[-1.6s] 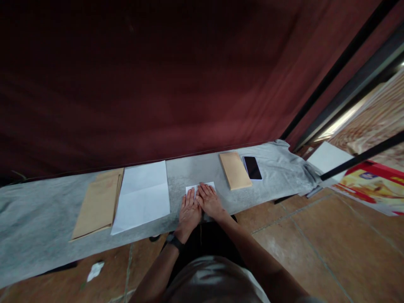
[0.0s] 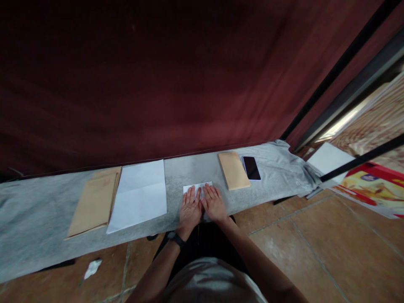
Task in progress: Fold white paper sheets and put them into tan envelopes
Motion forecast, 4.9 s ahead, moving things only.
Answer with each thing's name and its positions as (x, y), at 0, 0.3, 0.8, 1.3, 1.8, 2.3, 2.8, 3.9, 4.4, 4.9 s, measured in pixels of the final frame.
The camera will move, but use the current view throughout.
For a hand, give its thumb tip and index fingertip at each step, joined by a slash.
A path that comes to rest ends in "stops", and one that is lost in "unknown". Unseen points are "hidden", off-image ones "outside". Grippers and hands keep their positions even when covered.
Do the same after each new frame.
small folded white paper: (198, 194) (198, 194) (199, 195) (199, 194) (198, 195) (198, 195) (199, 194) (199, 195) (198, 195) (195, 187)
left hand: (199, 202)/(199, 190) (199, 203)/(198, 190) (197, 208)/(194, 196) (199, 213)/(196, 200) (206, 207)/(205, 195) (200, 211)/(198, 198) (202, 198)/(203, 187) (195, 201)/(193, 190) (196, 201)/(189, 187) (179, 201)/(170, 189)
right hand: (202, 199)/(202, 188) (201, 204)/(202, 191) (206, 203)/(208, 190) (210, 205)/(211, 191) (210, 205)/(210, 192) (208, 215)/(207, 200) (208, 214)/(208, 199) (205, 187)/(203, 182) (205, 188)/(204, 185) (206, 191)/(200, 191)

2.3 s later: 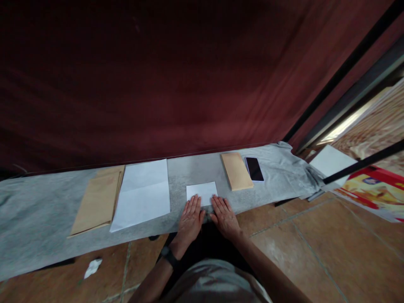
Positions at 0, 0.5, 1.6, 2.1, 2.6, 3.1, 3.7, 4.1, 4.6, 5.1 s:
small folded white paper: (201, 194) (202, 194) (202, 195) (201, 195) (198, 187) (206, 194) stops
left hand: (203, 211)/(202, 198) (205, 198)/(206, 187) (199, 201)/(196, 190) (199, 201)/(192, 187) (183, 201)/(174, 189) (203, 198)/(203, 188) (201, 200)/(196, 188) (193, 192)/(193, 187) (190, 192)/(191, 195) (193, 196)/(190, 191)
right hand: (211, 215)/(211, 200) (212, 214)/(211, 199) (208, 187)/(206, 182) (208, 188)/(207, 185) (209, 191)/(204, 191) (216, 207)/(208, 202) (210, 197)/(214, 186) (211, 198)/(215, 186) (210, 198)/(212, 186) (203, 205)/(203, 193)

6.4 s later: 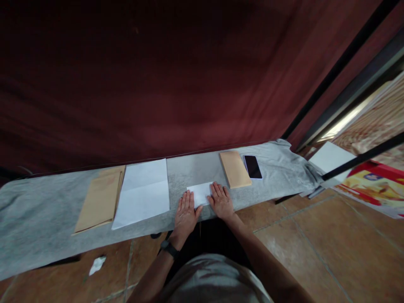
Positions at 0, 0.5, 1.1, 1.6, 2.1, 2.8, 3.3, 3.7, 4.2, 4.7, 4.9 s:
left hand: (201, 207)/(193, 194) (200, 217)/(197, 204) (204, 216)/(206, 203) (212, 198)/(212, 188) (204, 206)/(201, 193) (201, 209)/(201, 197) (208, 199)/(209, 189) (204, 202)/(201, 190) (201, 208)/(201, 196) stops
right hand: (209, 197)/(211, 186) (209, 198)/(211, 185) (207, 207)/(205, 196) (211, 209)/(209, 199) (211, 209)/(209, 198) (215, 212)/(210, 200) (213, 210)/(211, 198) (213, 211)/(211, 198) (205, 200)/(202, 191) (210, 195)/(210, 184) (210, 195)/(210, 184)

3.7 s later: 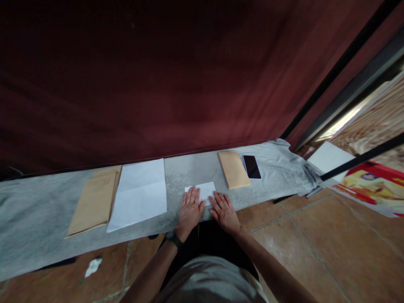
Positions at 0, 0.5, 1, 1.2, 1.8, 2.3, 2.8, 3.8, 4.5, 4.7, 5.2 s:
left hand: (203, 203)/(199, 191) (199, 209)/(199, 197) (199, 208)/(198, 197) (196, 209)/(200, 198) (200, 206)/(201, 197) (203, 211)/(202, 196) (199, 218)/(203, 202) (192, 209)/(200, 200) (193, 204)/(197, 202) (192, 198)/(193, 196) (194, 199)/(191, 201)
right hand: (211, 212)/(209, 199) (203, 201)/(201, 192) (208, 196)/(208, 185) (208, 196)/(209, 185) (208, 209)/(205, 197) (208, 209)/(206, 196) (209, 209)/(207, 196) (208, 209)/(207, 196) (212, 202)/(208, 196) (214, 194)/(210, 192) (214, 186)/(213, 182)

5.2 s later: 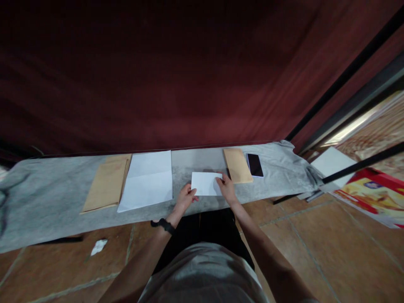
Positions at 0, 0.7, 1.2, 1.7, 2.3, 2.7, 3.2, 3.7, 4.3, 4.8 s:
left hand: (199, 189)/(195, 191) (198, 190)/(197, 190) (197, 191)/(195, 191) (197, 187)/(193, 189) (196, 193)/(194, 189) (209, 204)/(201, 190) (205, 199)/(201, 187) (209, 197)/(209, 184) (195, 192)/(194, 180) (206, 189)/(206, 178)
right hand: (218, 179)/(217, 175) (203, 200)/(201, 189) (212, 200)/(212, 188) (208, 199)/(208, 186) (206, 201)/(205, 190) (209, 199)/(208, 188) (215, 198)/(215, 187) (210, 191)/(208, 183) (210, 188)/(213, 177) (212, 187)/(213, 176)

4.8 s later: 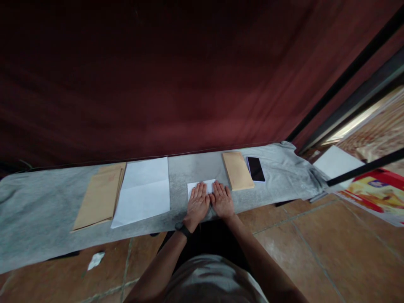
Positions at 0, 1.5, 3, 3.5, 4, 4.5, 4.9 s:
left hand: (206, 197)/(206, 185) (192, 198)/(190, 187) (194, 198)/(187, 184) (191, 196)/(188, 184) (204, 212)/(198, 197) (214, 204)/(209, 191) (203, 202)/(202, 190)
right hand: (212, 195)/(213, 184) (211, 192)/(214, 181) (221, 194)/(221, 186) (203, 209)/(202, 197) (212, 207)/(212, 193) (217, 206)/(214, 195) (205, 199)/(204, 190)

